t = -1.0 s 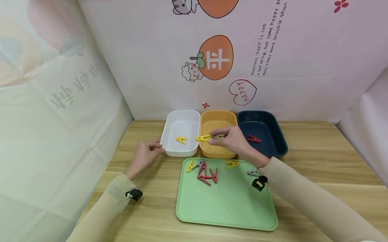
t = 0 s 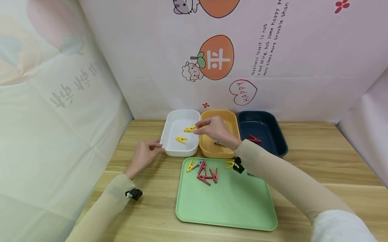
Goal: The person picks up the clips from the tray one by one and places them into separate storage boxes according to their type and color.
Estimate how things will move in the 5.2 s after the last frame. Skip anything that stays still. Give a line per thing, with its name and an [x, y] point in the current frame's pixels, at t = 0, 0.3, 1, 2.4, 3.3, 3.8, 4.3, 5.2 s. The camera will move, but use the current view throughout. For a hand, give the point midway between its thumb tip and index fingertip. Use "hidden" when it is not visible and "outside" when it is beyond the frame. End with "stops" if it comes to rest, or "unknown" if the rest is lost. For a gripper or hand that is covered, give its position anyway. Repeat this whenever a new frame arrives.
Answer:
right hand: [198, 129] [196, 129] [193, 129] [190, 131] [216, 155] [229, 166] [237, 170] [229, 177]

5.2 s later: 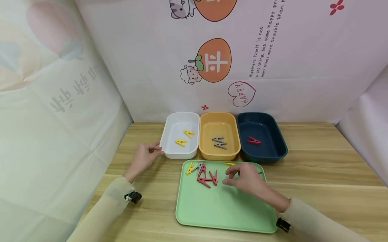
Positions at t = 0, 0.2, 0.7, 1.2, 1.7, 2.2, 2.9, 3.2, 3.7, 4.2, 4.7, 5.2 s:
red clothespin: [214, 178] [214, 178] [213, 178] [214, 177] [222, 180] [227, 183] [230, 183] [230, 182] [233, 177] [238, 166] [246, 155] [257, 142]
right hand: [228, 178] [223, 179] [218, 182] [219, 178] [229, 182] [233, 186] [236, 186] [236, 185] [239, 179] [245, 169] [255, 157] [265, 144]

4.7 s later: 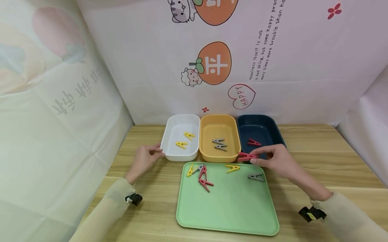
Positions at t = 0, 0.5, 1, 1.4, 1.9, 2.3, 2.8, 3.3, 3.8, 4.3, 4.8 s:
red clothespin: [247, 157] [257, 144] [263, 136] [262, 132] [260, 132] [261, 131] [259, 132] [257, 134] [258, 138] stops
right hand: [255, 159] [265, 146] [270, 138] [270, 134] [268, 133] [268, 132] [266, 135] [265, 135] [267, 131] [267, 143] [263, 163]

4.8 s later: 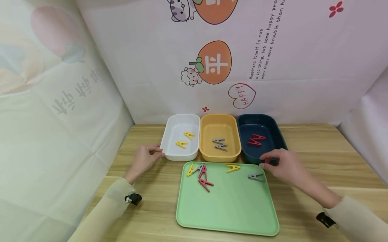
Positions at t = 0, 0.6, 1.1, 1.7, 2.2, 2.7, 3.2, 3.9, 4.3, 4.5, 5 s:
gray clothespin: [256, 177] [256, 177] [255, 177] [254, 177] [247, 180] [244, 182] [244, 182] [246, 182] [245, 181] [245, 180] [243, 176]
right hand: [264, 163] [262, 178] [260, 180] [262, 182] [254, 182] [253, 183] [253, 185] [255, 186] [254, 183] [254, 181] [253, 176]

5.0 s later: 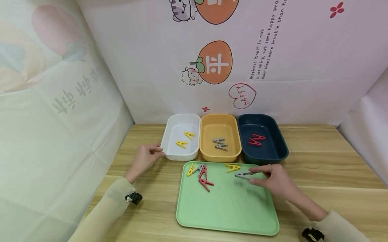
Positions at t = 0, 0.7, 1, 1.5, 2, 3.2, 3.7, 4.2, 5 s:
gray clothespin: [244, 175] [245, 162] [246, 155] [242, 143] [238, 136] [225, 133] stops
right hand: [253, 176] [256, 163] [255, 156] [252, 144] [247, 137] [233, 133] [232, 131] [229, 132] [233, 131]

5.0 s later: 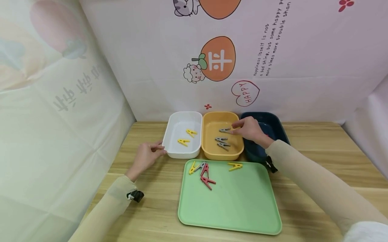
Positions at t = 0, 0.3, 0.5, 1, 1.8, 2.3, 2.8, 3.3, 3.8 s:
right hand: [236, 129] [239, 132] [241, 136] [247, 150] [250, 170] [250, 172] [246, 170] [243, 170] [240, 172]

